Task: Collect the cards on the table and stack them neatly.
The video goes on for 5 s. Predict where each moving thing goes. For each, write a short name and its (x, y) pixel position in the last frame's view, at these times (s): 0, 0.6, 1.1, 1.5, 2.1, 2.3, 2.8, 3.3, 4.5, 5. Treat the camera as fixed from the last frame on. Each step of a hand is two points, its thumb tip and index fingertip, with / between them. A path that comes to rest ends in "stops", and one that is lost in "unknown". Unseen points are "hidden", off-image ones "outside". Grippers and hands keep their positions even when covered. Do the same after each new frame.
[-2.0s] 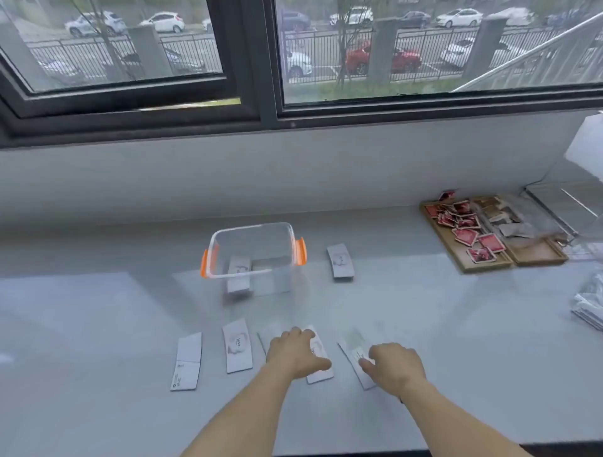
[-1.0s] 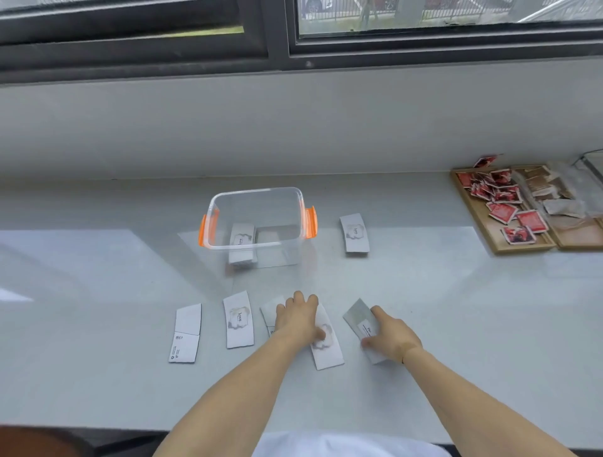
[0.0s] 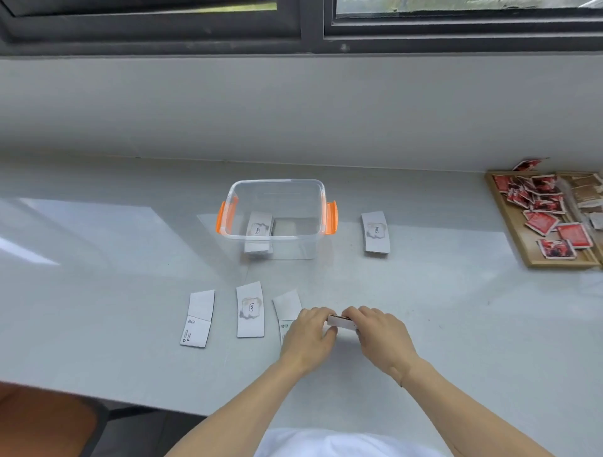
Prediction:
white printed card: (287, 313) (294, 323) (297, 317) (323, 316) hidden hidden hidden hidden hidden hidden
left hand: (332, 324)/(336, 316) (284, 322)/(307, 298) (281, 305)/(285, 298) (297, 312)/(311, 306) (324, 335)/(347, 314) (327, 340)/(343, 316) (247, 306)/(279, 292) (244, 308)/(258, 290) (335, 340)/(346, 316) (250, 322)/(269, 300)
right hand: (366, 327)/(346, 315) (355, 341)/(351, 330) (350, 344)/(345, 320) (346, 347)/(344, 304) (351, 335)/(347, 305) (349, 336)/(345, 313) (350, 327)/(339, 314) (347, 332)/(338, 307) (346, 336)/(340, 304) (351, 330)/(345, 322)

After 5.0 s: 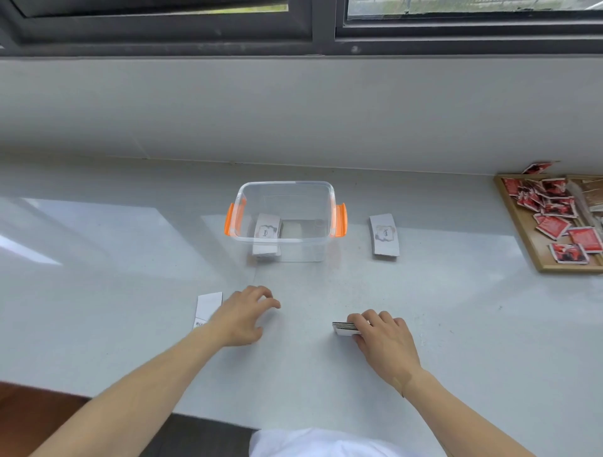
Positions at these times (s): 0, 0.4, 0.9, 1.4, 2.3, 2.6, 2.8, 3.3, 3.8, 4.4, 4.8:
white card stack: (347, 328) (348, 328) (349, 329) (350, 329) (350, 328) (357, 323) (360, 323) (361, 330) (364, 336) (360, 328) (382, 308)
white printed card: (206, 311) (204, 327) (226, 319) (335, 322) hidden hidden hidden hidden hidden hidden hidden
left hand: (258, 326)/(278, 303) (193, 326)/(226, 306) (227, 305)/(232, 297) (317, 308)/(332, 306) (343, 337)/(351, 326) (346, 326)/(349, 317) (344, 323)/(361, 309) (354, 348)/(361, 303) (343, 363)/(360, 316) (348, 332)/(347, 312) (367, 308)/(366, 300)
right hand: (361, 335)/(355, 326) (360, 332)/(353, 321) (357, 339)/(351, 310) (359, 346)/(352, 301) (360, 336)/(352, 311) (357, 338)/(355, 331) (350, 331)/(355, 333) (352, 335)/(355, 340) (351, 337)/(353, 341) (362, 333)/(366, 332) (387, 310)/(389, 302)

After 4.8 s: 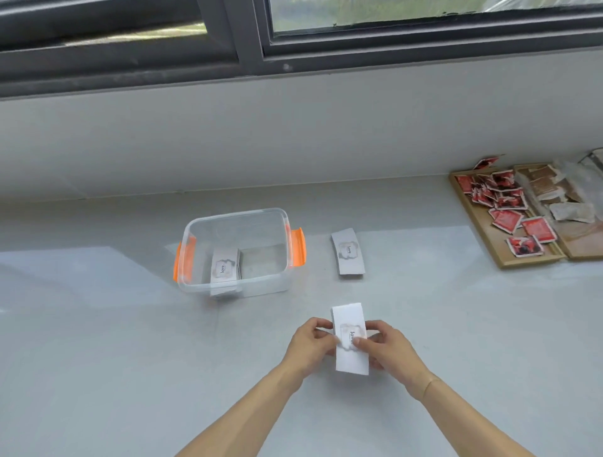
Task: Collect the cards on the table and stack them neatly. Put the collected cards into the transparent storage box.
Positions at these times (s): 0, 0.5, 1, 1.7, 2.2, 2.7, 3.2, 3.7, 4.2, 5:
white card stack: (351, 338) (353, 251) (346, 243) (346, 262) (321, 347) (259, 374) (239, 353) (245, 354) (248, 354) (237, 354)
small pile of white cards: (348, 253) (348, 253) (348, 253) (361, 283) hidden hidden hidden hidden hidden hidden
left hand: (335, 341)/(333, 330) (341, 254)/(337, 246) (339, 245)/(337, 241) (344, 284)/(354, 277) (308, 369)/(301, 337) (250, 389)/(256, 354) (231, 365)/(237, 337) (235, 373)/(232, 349) (235, 379)/(231, 354) (233, 362)/(236, 339)
right hand: (355, 340)/(357, 330) (358, 249)/(360, 243) (350, 240)/(366, 229) (346, 275)/(355, 263) (329, 363)/(329, 334) (274, 383)/(256, 358) (246, 360)/(236, 339) (244, 368)/(245, 327) (256, 345)/(265, 326) (237, 377)/(238, 348)

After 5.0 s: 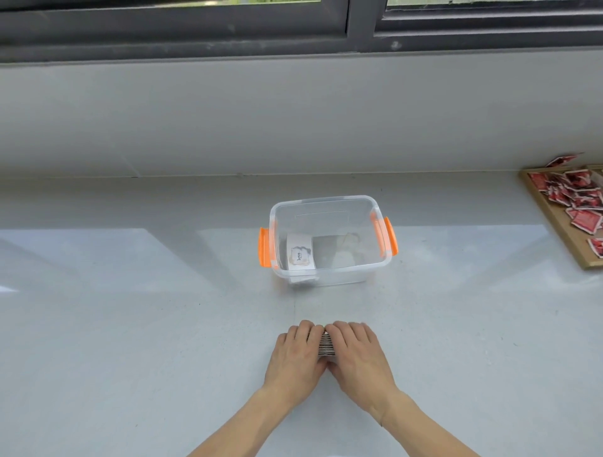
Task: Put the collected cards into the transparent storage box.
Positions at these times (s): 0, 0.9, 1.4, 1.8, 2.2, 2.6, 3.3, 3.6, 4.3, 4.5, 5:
white card stack: (327, 344) (323, 348) (325, 350) (330, 349) (338, 345) (339, 346) (341, 348) (345, 345) (339, 347) stops
left hand: (324, 352)/(323, 328) (288, 313)/(300, 304) (294, 314)/(309, 307) (318, 317)/(333, 320) (361, 355)/(346, 327) (360, 358)/(352, 319) (360, 360)/(357, 328) (364, 357)/(361, 322) (348, 348)/(331, 312) (352, 351)/(344, 320) (344, 329)/(349, 330)
right hand: (330, 368)/(327, 338) (347, 371)/(334, 346) (345, 369)/(336, 346) (340, 361)/(329, 336) (328, 362)/(332, 343) (329, 359)/(337, 341) (335, 363)/(338, 345) stops

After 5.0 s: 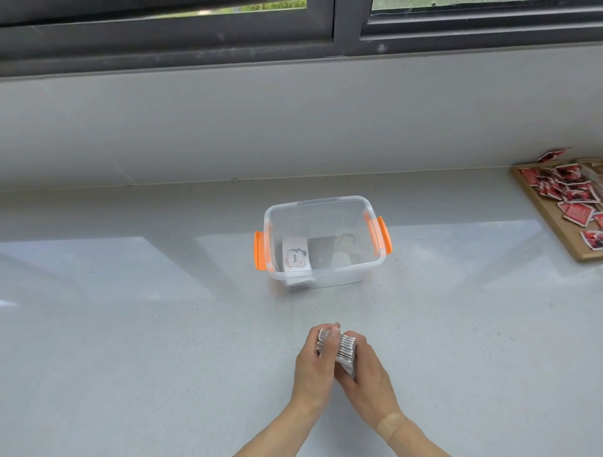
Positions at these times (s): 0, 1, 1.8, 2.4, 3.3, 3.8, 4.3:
white card stack: (338, 350) (344, 333) (325, 230) (339, 245) (343, 251) stops
left hand: (339, 328)/(344, 329) (339, 360)/(325, 325) (321, 233)/(313, 232) (338, 245)/(336, 252) (346, 247)/(335, 261) stops
right hand: (330, 362)/(338, 344) (334, 337)/(345, 329) (369, 210)/(375, 190) (351, 229)/(357, 200) stops

